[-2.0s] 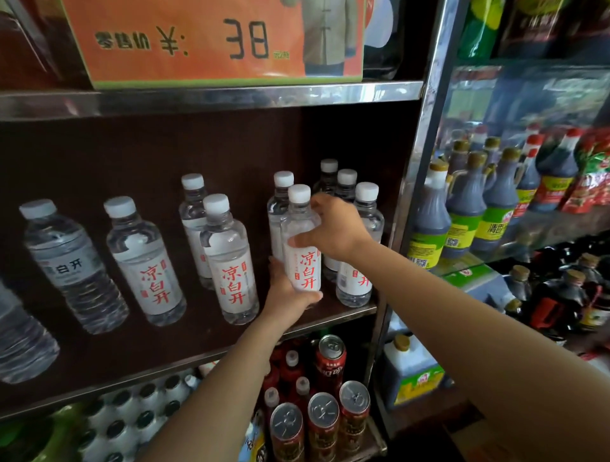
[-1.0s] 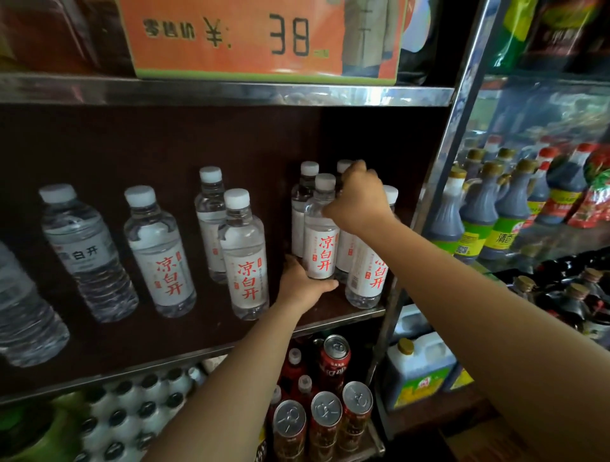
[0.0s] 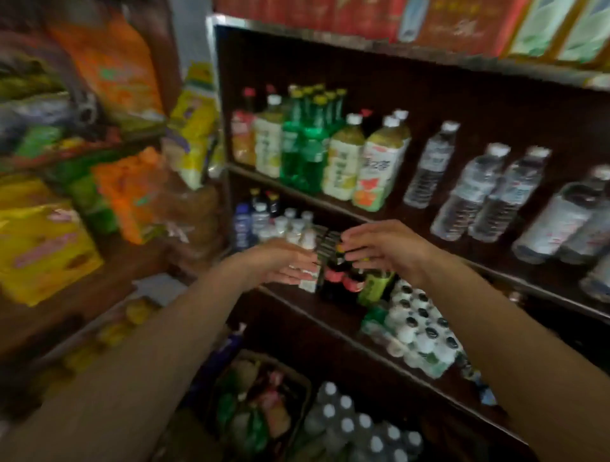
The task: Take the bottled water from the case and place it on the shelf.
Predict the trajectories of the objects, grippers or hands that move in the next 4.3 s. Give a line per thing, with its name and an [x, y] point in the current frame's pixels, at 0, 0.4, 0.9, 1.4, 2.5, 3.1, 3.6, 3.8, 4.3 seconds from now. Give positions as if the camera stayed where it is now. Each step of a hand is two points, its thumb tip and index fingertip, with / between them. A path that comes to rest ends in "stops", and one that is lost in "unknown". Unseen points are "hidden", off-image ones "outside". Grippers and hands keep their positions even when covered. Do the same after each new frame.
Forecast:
clear water bottle with red-lettered white label: hidden hidden outside outside [119, 319] [427, 203] outside outside outside
left hand: [313, 258]/[318, 262] [94, 373]/[104, 375] outside outside [143, 336]/[129, 311] [425, 259]/[408, 228] outside outside outside
right hand: [344, 246]/[342, 244] [131, 349]/[137, 347] outside outside [96, 321]/[111, 282] [427, 188]/[440, 145] outside outside outside

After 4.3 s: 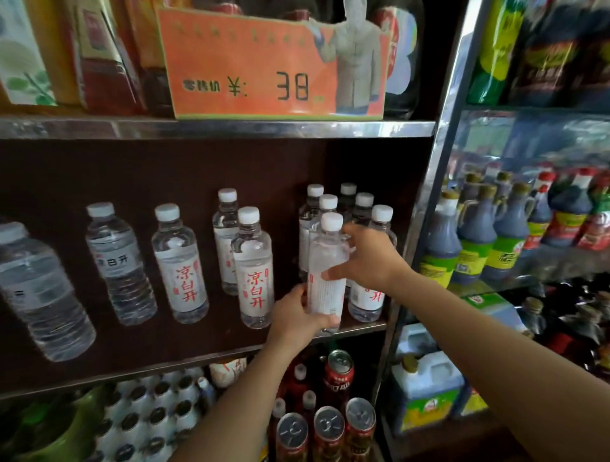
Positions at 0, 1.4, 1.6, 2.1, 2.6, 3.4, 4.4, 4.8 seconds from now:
left hand: [341, 321]/[317, 289] outside outside unknown
right hand: [322, 275]/[331, 240] outside outside unknown

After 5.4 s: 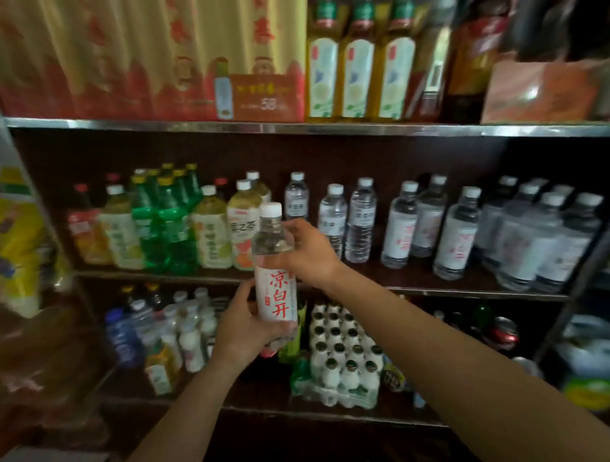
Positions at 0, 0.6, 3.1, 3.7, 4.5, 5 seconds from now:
clear water bottle with red-lettered white label: [274, 276] [465, 242] [475, 213] [484, 207] stops
left hand: [300, 322]/[265, 279] [475, 284]/[446, 250] [485, 238]/[466, 238] [502, 236]/[491, 243] [98, 388]/[109, 396] outside
right hand: [254, 259]/[278, 228] [456, 231]/[470, 211] [487, 191]/[483, 168] [494, 195]/[497, 198] [134, 382]/[152, 375] outside

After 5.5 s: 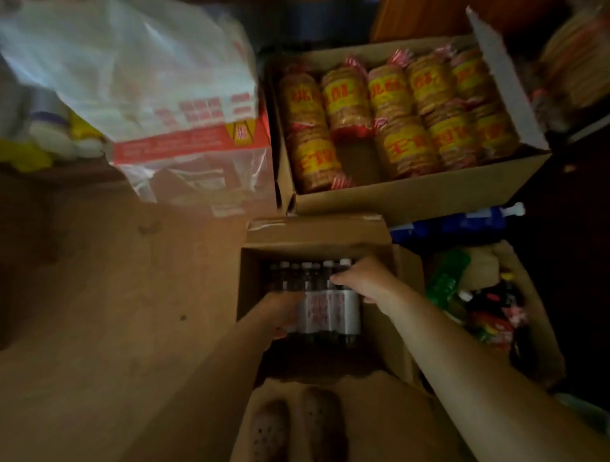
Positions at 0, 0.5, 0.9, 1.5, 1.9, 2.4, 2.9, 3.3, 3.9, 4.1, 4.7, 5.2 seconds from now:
left hand: [311, 298]/[308, 303] [358, 330]/[345, 325] [363, 330]/[346, 320] [373, 364]/[370, 335] outside unknown
right hand: [327, 276]/[343, 266] [325, 281]/[329, 280] [317, 281]/[327, 279] [349, 295]/[345, 278] unknown

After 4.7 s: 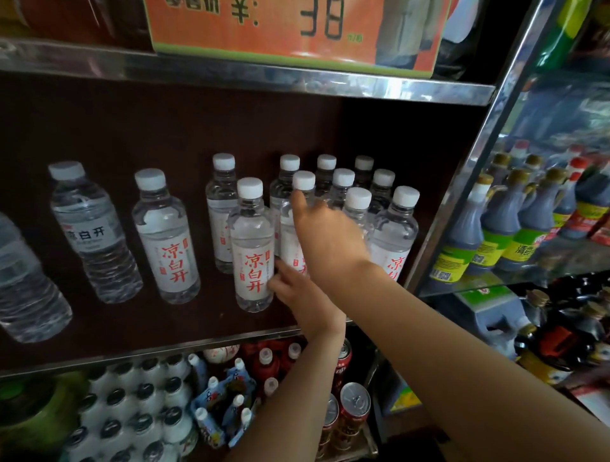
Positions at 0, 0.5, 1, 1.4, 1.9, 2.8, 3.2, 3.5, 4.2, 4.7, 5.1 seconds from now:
left hand: [292, 263]/[279, 257] [313, 282]/[282, 266] [89, 369]/[112, 357] unknown
right hand: [320, 232]/[302, 193] [308, 227]/[306, 201] [19, 288]/[32, 282] unknown

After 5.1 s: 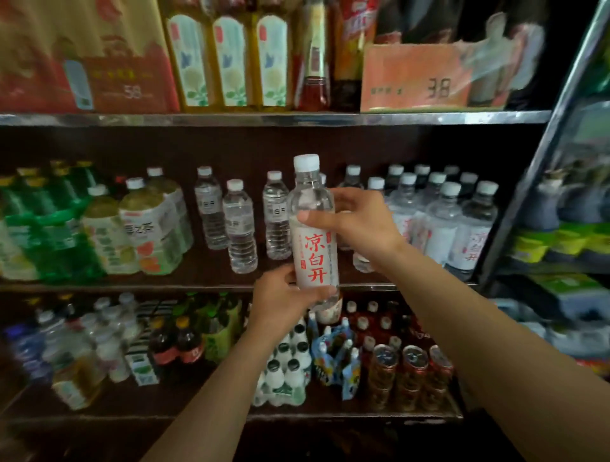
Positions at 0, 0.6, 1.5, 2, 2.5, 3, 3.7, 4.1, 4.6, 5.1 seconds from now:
clear water bottle with red-lettered white label: [313, 233] [411, 232] [410, 226] [400, 232] hidden hidden hidden hidden hidden hidden
left hand: [335, 289]/[317, 271] [410, 276]/[399, 258] [411, 267]/[396, 247] [301, 257]/[304, 257] outside outside outside outside outside outside
right hand: [298, 216]/[310, 204] [400, 230]/[416, 214] [408, 220]/[427, 205] [298, 235]/[301, 241] outside outside outside outside outside outside

